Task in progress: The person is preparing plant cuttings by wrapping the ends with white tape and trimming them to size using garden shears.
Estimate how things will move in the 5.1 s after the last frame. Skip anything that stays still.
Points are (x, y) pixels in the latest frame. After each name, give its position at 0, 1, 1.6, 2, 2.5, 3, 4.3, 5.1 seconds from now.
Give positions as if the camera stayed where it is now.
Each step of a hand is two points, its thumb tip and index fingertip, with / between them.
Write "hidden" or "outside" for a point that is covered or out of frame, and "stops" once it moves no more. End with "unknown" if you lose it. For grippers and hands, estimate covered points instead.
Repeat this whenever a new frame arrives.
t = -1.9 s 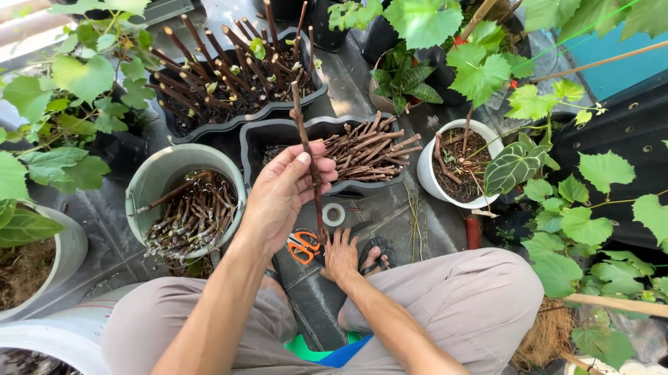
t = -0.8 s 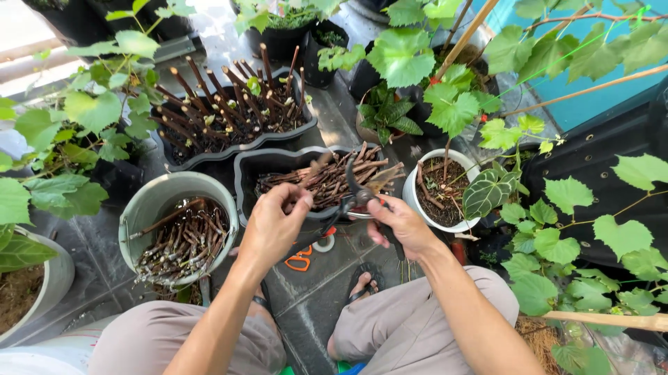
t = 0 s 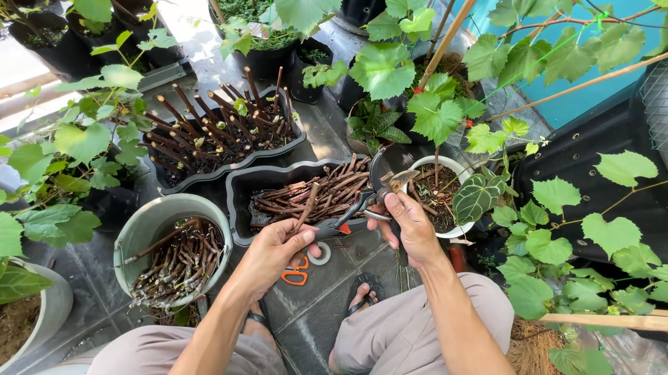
long brown vine cutting: (296, 226) (300, 241) (301, 237) (308, 237) (298, 241) (296, 240) (309, 252) (305, 254)
black pruning shears: (373, 201) (369, 200) (366, 203) (364, 205) (364, 205) (361, 207) (363, 211) (365, 218)
left hand: (312, 233)/(318, 235) (321, 238)/(324, 246) (329, 237)/(321, 230) (327, 231)/(324, 250) (328, 243)/(325, 232) (331, 236)/(324, 221) (336, 244)/(326, 265) (331, 248)/(315, 261)
right hand: (392, 193)/(378, 209) (384, 195)/(370, 207) (381, 197)/(365, 207) (378, 202)/(364, 211) (381, 197)/(366, 207) (373, 201)/(358, 217) (376, 204)/(371, 229) (373, 209)/(365, 226)

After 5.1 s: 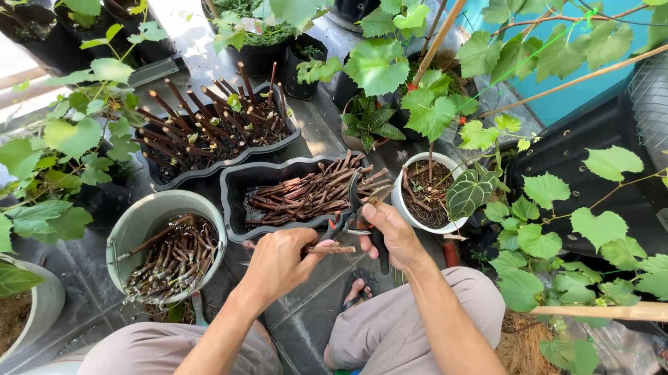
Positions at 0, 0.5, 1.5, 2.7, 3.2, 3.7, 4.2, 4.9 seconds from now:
long brown vine cutting: (300, 249) (305, 254) (303, 219) (288, 224) (296, 232) (280, 273) (280, 292) (278, 290)
black pruning shears: (359, 214) (356, 217) (372, 213) (360, 222) (357, 225) (334, 255) stops
left hand: (325, 243)/(309, 256) (333, 251)/(319, 270) (315, 222)/(315, 229) (308, 230)/(306, 225) (307, 237)/(304, 231) (295, 268)/(293, 268) (296, 279)/(292, 279) (295, 274)/(290, 274)
right hand: (366, 204)/(359, 221) (365, 214)/(355, 207) (369, 224)/(339, 197) (354, 231)/(355, 225) (348, 235)/(354, 233) (328, 269)/(337, 267) (327, 275)/(337, 273) (333, 267)/(339, 266)

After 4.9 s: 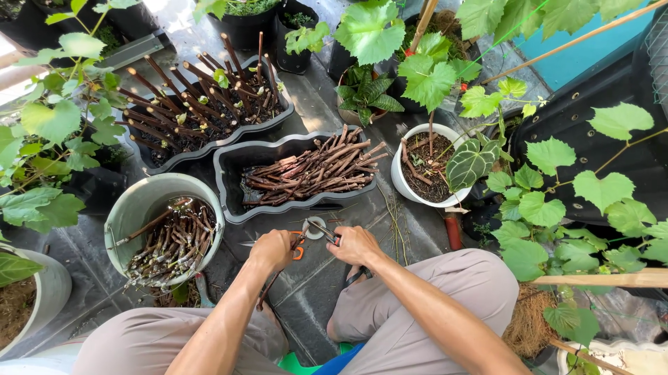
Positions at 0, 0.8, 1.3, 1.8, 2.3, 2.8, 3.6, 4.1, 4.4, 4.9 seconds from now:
long brown vine cutting: (276, 271) (286, 234) (285, 229) (302, 235) (293, 252) (293, 250) (286, 258) stops
small grafting knife: hidden hidden hidden (318, 210) (340, 178) (329, 194) (332, 178) (324, 199) (323, 198) (331, 184)
left hand: (292, 255)/(287, 255) (305, 224)/(305, 227) (303, 221)/(305, 225) (307, 211)/(313, 195) (303, 203)/(325, 199) (307, 207)/(316, 199) (311, 212)/(325, 206) (308, 212)/(318, 212) (309, 213)/(316, 211) (310, 211)/(320, 207)
right hand: (330, 246)/(337, 245) (327, 228)/(324, 215) (328, 216)/(321, 208) (317, 212)/(318, 208) (344, 187)/(329, 182) (335, 203)/(318, 172) (339, 187)/(326, 162) (333, 208)/(315, 178) (332, 204)/(315, 180) (339, 192)/(326, 166)

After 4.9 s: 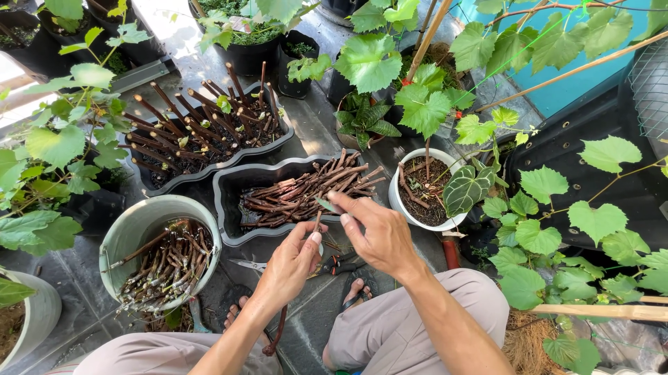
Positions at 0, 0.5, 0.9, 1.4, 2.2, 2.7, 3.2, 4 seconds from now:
small grafting knife: (338, 210) (333, 216) (330, 220) (330, 219) (333, 213) (332, 213) (329, 213) (321, 219)
left hand: (316, 236)/(326, 232) (300, 220)/(323, 220) (306, 226)/(320, 217) (307, 227)/(321, 218) (305, 224)/(319, 220) (307, 226)/(319, 219) (305, 225)/(317, 218) (300, 224)/(309, 221)
right hand: (346, 218)/(333, 193) (337, 228)/(326, 199) (335, 226)/(323, 200) (335, 226)/(322, 201) (339, 222)/(323, 203) (339, 221)/(324, 201) (336, 220)/(322, 201) (331, 229)/(320, 212)

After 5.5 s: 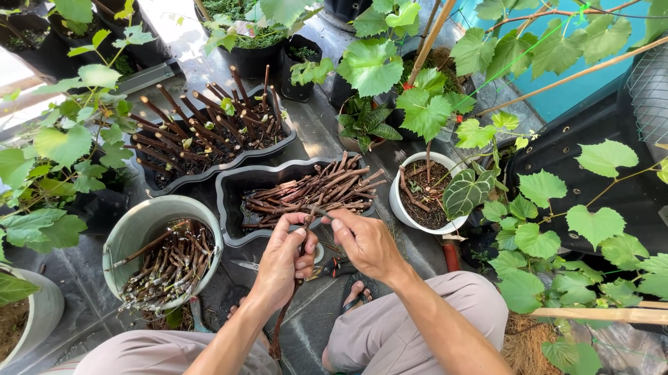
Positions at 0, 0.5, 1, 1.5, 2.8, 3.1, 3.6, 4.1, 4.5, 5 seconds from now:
long brown vine cutting: (293, 285) (293, 285) (286, 277) (293, 252) (303, 251) (303, 249) (302, 250) (305, 249) hidden hidden
small grafting knife: (324, 214) (331, 215) (344, 206) (345, 223) (344, 223) (340, 224) (339, 223) (338, 224) (340, 234) (344, 230)
left hand: (303, 232)/(307, 219) (304, 233)/(309, 218) (298, 222)/(309, 218) (309, 226)/(322, 229) (318, 232)/(330, 219) (317, 231)/(331, 220) (318, 231)/(331, 218) (320, 232)/(335, 216) (318, 236)/(334, 219) (310, 243)/(331, 228)
right hand: (337, 224)/(327, 220) (340, 222)/(327, 228) (348, 211)/(338, 229) (325, 244)/(324, 228) (331, 232)/(324, 228) (328, 235)/(321, 230) (327, 235)/(320, 230) (322, 236)/(318, 230) (318, 237)/(315, 232) (323, 238)/(325, 235)

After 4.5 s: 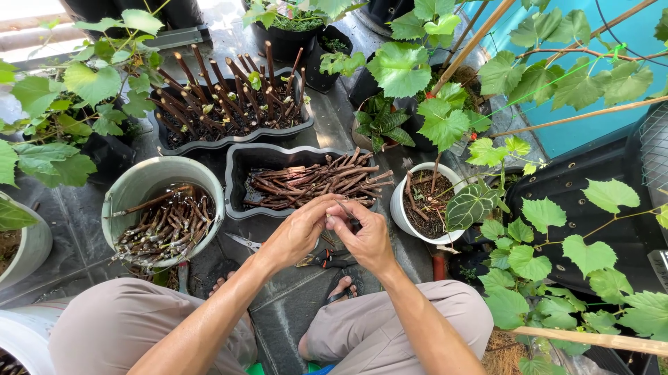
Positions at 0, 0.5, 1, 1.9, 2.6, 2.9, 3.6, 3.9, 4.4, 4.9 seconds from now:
small grafting knife: (350, 219) (351, 216) (351, 216) (349, 217) (349, 217) (337, 208) (332, 210) stops
left hand: (327, 216)/(344, 203) (318, 222)/(341, 211) (320, 222)/(341, 215) (325, 226)/(341, 216) (326, 223)/(339, 218) (320, 214)/(336, 208) (321, 204)/(332, 198) (322, 206)/(335, 195) (324, 209)/(337, 197) (326, 209)/(342, 196)
right hand: (327, 217)/(325, 212) (330, 221)/(332, 217) (330, 221)/(334, 219) (333, 220)/(332, 213) (329, 222)/(331, 214) (349, 208)/(334, 188) (342, 215)/(325, 199) (338, 214)/(321, 198) (336, 214)/(321, 199) (332, 209)/(315, 194)

